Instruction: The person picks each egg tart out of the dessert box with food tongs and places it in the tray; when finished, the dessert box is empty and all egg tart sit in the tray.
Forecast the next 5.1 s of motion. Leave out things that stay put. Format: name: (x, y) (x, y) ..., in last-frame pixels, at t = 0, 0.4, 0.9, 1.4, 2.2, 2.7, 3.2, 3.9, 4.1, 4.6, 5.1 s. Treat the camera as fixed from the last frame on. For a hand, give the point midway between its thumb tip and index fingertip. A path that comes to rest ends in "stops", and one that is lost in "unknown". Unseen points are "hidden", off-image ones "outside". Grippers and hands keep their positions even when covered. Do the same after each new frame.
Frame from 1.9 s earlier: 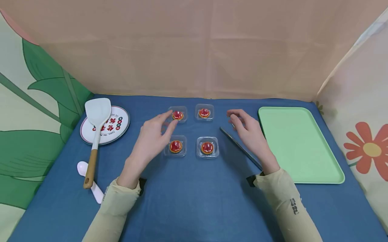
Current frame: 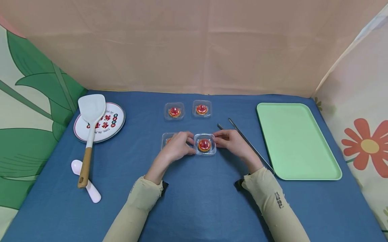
clear plastic dessert box lid: (205, 145) (205, 144) (205, 144) (204, 144) (204, 142) (205, 137) (207, 133) (225, 144) (225, 150) (230, 157) (229, 160)
left hand: (193, 144) (193, 144) (193, 144) (194, 144) (192, 142) (191, 138) (194, 136) (209, 146) (211, 150) (217, 159) (218, 162)
right hand: (210, 138) (210, 139) (210, 139) (210, 140) (210, 137) (211, 133) (217, 129) (235, 141) (235, 144) (235, 149) (236, 153)

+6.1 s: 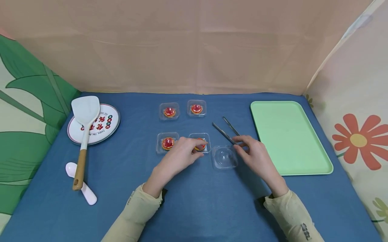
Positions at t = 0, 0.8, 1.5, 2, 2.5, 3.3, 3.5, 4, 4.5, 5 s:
left hand: (203, 151) (163, 133) (153, 139) (156, 143) stops
right hand: (231, 144) (199, 133) (177, 132) (173, 135) stops

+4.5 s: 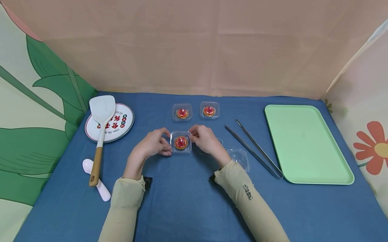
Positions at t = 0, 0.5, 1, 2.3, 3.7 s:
clear plastic dessert box lid: (181, 142) (180, 141) (182, 140) (163, 133) (150, 142)
left hand: (169, 143) (169, 142) (170, 140) (149, 131) (139, 139)
right hand: (187, 135) (186, 134) (186, 134) (171, 125) (153, 143)

